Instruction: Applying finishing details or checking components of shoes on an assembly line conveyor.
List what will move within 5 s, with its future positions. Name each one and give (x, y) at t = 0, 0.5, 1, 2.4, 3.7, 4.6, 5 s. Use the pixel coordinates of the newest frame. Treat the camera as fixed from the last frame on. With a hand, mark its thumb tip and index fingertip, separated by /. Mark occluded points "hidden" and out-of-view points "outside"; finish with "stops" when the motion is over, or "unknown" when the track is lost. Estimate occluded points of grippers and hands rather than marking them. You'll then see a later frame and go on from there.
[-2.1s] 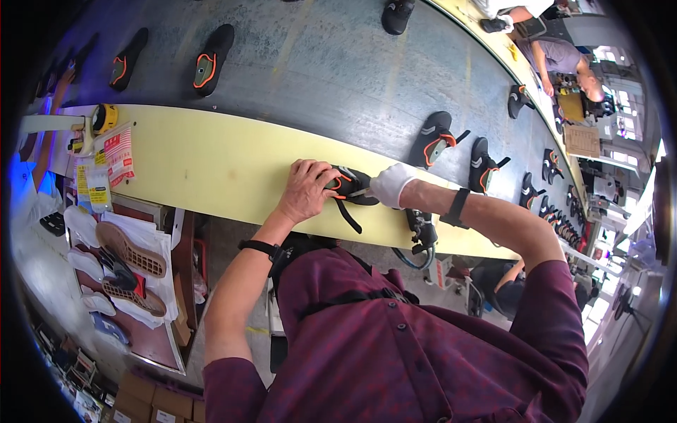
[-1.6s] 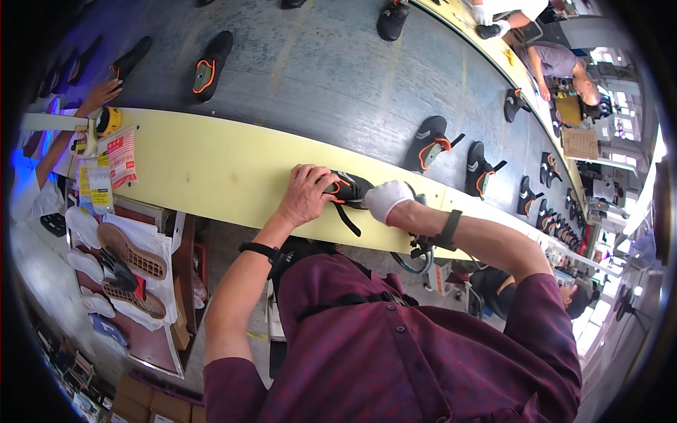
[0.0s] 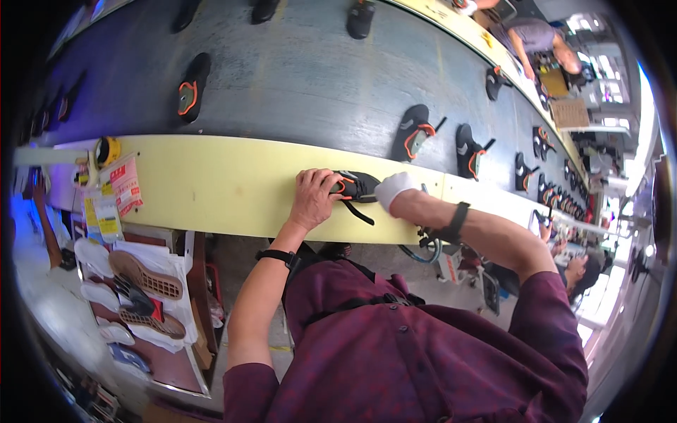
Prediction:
black shoe with orange trim: (347, 187) (354, 186) (354, 185) (351, 188) (351, 191) (395, 184) (404, 194)
yellow-handled knife: (372, 196) (367, 194) (354, 182) (338, 167) (354, 187) (364, 200) (364, 200)
black corded heat iron: (426, 224) (426, 224) (426, 224) (426, 224) (426, 224) (438, 204) (445, 209)
left hand: (339, 198)/(341, 180) (341, 199)/(341, 181) (341, 201)/(342, 181) (356, 201)/(348, 182) (334, 210)/(336, 179) (402, 199)/(391, 169) (411, 211)/(404, 183)
right hand: (392, 206)/(392, 199) (380, 210)/(377, 193) (367, 199)/(366, 189) (341, 177)/(347, 179) (356, 198)/(360, 198) (432, 198)/(439, 194) (442, 201)/(444, 197)

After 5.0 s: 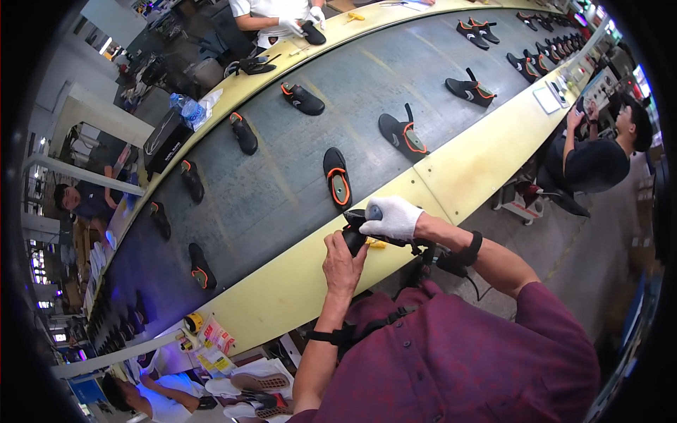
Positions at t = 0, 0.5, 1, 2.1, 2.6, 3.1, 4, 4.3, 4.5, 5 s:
black shoe with orange trim: (353, 237) (321, 278) (236, 221) (226, 237) stops
black shoe with orange trim: (337, 179) (337, 179) (337, 179) (312, 251) (317, 277) (331, 260) stops
yellow-handled knife: (374, 244) (374, 244) (374, 244) (374, 244) (351, 242) (372, 241) (340, 257) (341, 256) (340, 255) (333, 253)
black corded heat iron: (383, 226) (402, 216) (404, 215) (394, 218) stops
left hand: (367, 245)/(342, 233) (329, 292)/(320, 290) (251, 233)/(247, 235) (329, 262)/(312, 262) (337, 287)/(307, 279) (327, 277)/(325, 252) (334, 276)/(315, 257) (334, 275)/(315, 256) (335, 274)/(316, 256) (321, 260)/(319, 258)
right hand: (363, 230)/(373, 219) (383, 221)/(392, 211) (375, 204)/(378, 192) (329, 259)/(329, 253) (355, 249)/(355, 240) (367, 250)/(372, 245) (351, 254)/(349, 252) (351, 252)/(349, 250) (350, 254)/(349, 252) (341, 256)/(343, 253)

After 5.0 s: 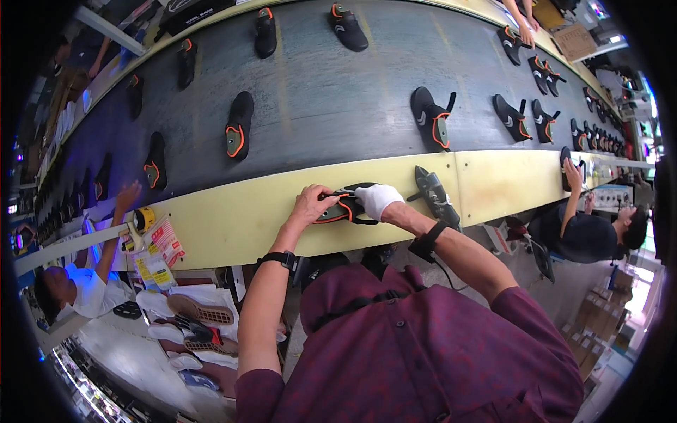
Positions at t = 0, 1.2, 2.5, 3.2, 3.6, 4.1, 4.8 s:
yellow-handled knife: (348, 195) (338, 212) (345, 220) (342, 223) (339, 227) (344, 204) (382, 211)
left hand: (336, 198)/(332, 193) (319, 194)/(318, 192) (364, 233)/(361, 232) (326, 230)/(315, 211) (335, 223)/(322, 202) (334, 222)/(324, 202) (346, 221)/(344, 202)
right hand: (362, 203)/(363, 200) (362, 209)/(339, 204) (356, 220)/(351, 210) (353, 220)/(353, 211) (348, 221)/(348, 216) (348, 213)/(347, 200) (387, 214)/(391, 213)

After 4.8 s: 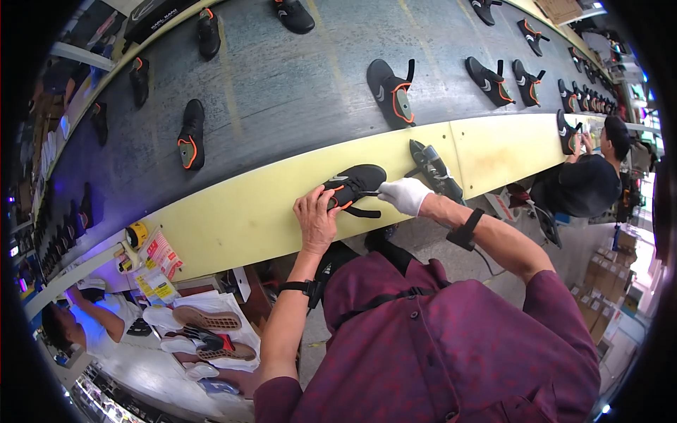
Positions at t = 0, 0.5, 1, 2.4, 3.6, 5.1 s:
black shoe with orange trim: (347, 187) (342, 189) (343, 188) (351, 187) (347, 190) (396, 182)
yellow-handled knife: (374, 194) (355, 198) (351, 203) (388, 205) (326, 168) (429, 183)
left hand: (338, 209)/(332, 189) (338, 208)/(333, 189) (340, 205)/(332, 187) (340, 205)/(333, 187) (353, 203)/(335, 186) (401, 200)/(382, 170)
right hand: (381, 196)/(385, 194) (373, 196)/(374, 194) (372, 197)/(374, 195) (391, 215)/(386, 198) (333, 181)/(339, 174) (424, 156)/(433, 148)

